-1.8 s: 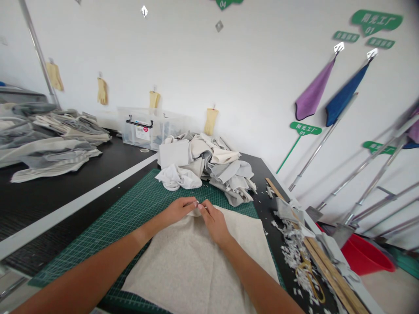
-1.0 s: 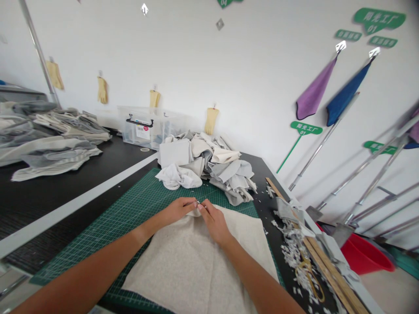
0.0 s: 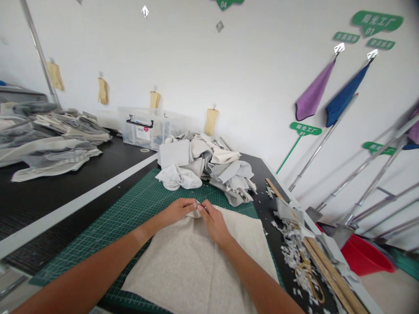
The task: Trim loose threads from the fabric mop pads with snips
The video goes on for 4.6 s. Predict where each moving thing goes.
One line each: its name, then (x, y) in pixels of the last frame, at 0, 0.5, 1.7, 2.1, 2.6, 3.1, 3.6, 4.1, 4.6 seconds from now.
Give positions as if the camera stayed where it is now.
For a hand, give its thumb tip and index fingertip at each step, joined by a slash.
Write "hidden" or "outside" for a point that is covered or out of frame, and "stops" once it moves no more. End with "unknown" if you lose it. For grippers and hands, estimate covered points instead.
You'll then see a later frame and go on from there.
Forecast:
blue-handled thread snips: (202, 207) (202, 204) (230, 188) (310, 169) (316, 187) (272, 186) (227, 177) (224, 180) (237, 183)
beige fabric mop pad: (196, 262) (197, 261) (208, 246) (225, 215) (204, 223) (178, 240) (171, 248) (175, 253) (178, 249)
left hand: (198, 205)/(192, 212) (199, 202)/(195, 211) (187, 218)/(184, 220) (175, 174)/(176, 182) (168, 159)/(175, 161) (194, 171)/(198, 174) (210, 183)/(224, 164) (216, 195)/(225, 160) (209, 187)/(216, 158)
right hand: (202, 207)/(202, 213) (204, 204)/(202, 212) (225, 183)/(228, 188) (291, 167)/(306, 186) (296, 186)/(309, 204) (256, 187)/(250, 177) (216, 184)/(208, 181) (215, 190)/(213, 194) (220, 193)/(219, 189)

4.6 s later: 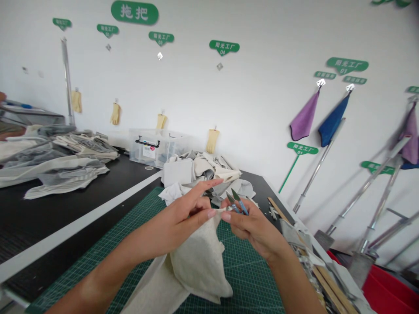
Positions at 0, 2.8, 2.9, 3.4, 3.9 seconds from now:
blue-handled thread snips: (238, 204) (394, 195) (386, 200) (371, 201) (373, 180)
beige fabric mop pad: (187, 266) (253, 235) (253, 240) (242, 225) (230, 198)
left hand: (215, 207)/(219, 182) (189, 184)/(189, 186) (190, 184)/(189, 186) (182, 168)/(183, 168) (162, 136)/(162, 134)
right hand: (223, 213)/(223, 210) (349, 198)/(371, 208) (347, 203)/(367, 211) (341, 203)/(349, 206) (336, 183)/(348, 186)

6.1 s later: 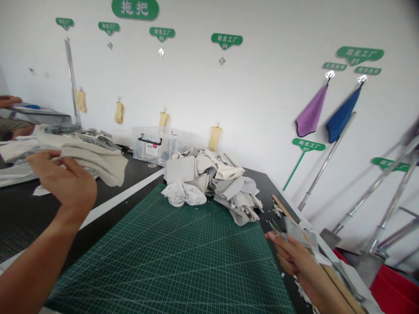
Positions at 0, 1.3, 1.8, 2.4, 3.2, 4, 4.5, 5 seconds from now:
blue-handled thread snips: (280, 233) (274, 232) (266, 238) (250, 240) (276, 206) (251, 207) (263, 198) hidden
white fabric mop pad: (183, 194) (183, 194) (194, 194) (223, 272) (228, 241) (222, 246) (229, 250) (224, 252)
right hand: (272, 233)/(269, 239) (267, 232)/(264, 238) (257, 236)/(255, 243) (240, 239)/(238, 237) (266, 204)/(272, 217) (240, 207)/(250, 221) (255, 203)/(253, 209) unknown

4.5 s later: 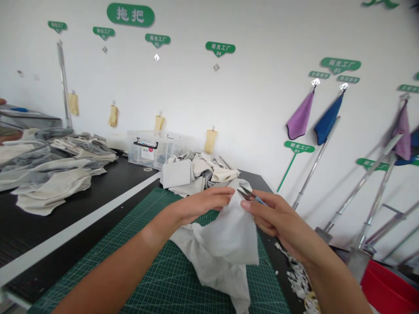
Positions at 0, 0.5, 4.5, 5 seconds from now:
blue-handled thread snips: (253, 198) hidden (283, 187) (255, 231)
white fabric mop pad: (223, 246) (218, 247) (225, 255) (209, 275)
left hand: (235, 200)/(245, 197) (223, 174)/(227, 178) (191, 168)/(190, 170) (187, 201)/(185, 202)

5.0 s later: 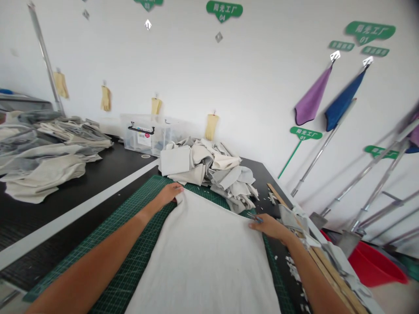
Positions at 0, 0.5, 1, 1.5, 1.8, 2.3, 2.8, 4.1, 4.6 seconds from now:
blue-handled thread snips: (256, 219) (224, 198) (199, 197) (200, 198) (198, 198) (195, 196) (195, 197) hidden hidden
white fabric mop pad: (208, 262) (202, 263) (197, 263) (201, 263) (201, 264) (201, 264) (201, 263) (200, 264) (199, 257)
left hand: (185, 189)/(183, 190) (186, 193)/(184, 192) (191, 199)/(192, 199) (191, 196)/(191, 198) (190, 195)/(192, 196) (189, 193)/(191, 194) (189, 194)/(191, 196) (189, 193)/(190, 195) (173, 190)/(174, 190)
right hand: (251, 226)/(254, 227) (217, 198)/(217, 203) (195, 197)/(194, 194) (195, 198)/(195, 198) (194, 198)/(193, 201) stops

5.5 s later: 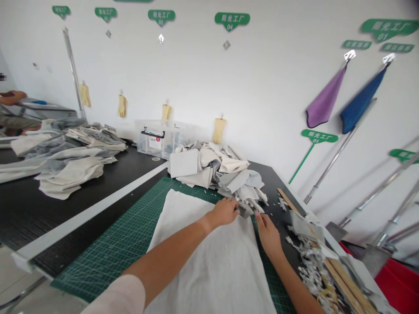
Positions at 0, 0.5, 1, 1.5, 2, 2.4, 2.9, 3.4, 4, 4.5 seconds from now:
blue-handled thread snips: (257, 213) (253, 222) (255, 222) (255, 223) (255, 222) (259, 223) (259, 220) (259, 220) (261, 221) (262, 220)
left hand: (238, 212)/(238, 208) (239, 214)/(241, 215) (243, 218)/(245, 218) (245, 221)/(250, 223) (248, 217)/(246, 222) (243, 213)/(246, 215) (234, 209)/(238, 210) (241, 214)/(242, 217) (250, 222)/(247, 225) (246, 215)/(244, 218)
right hand: (257, 215)/(256, 221) (251, 220)/(250, 220) (253, 224)/(251, 221) (252, 226)/(248, 221) (252, 224)/(248, 220) (251, 222)/(252, 226) (253, 220)/(257, 226) (254, 223)/(258, 229) (252, 221)/(255, 226) (253, 218)/(258, 225)

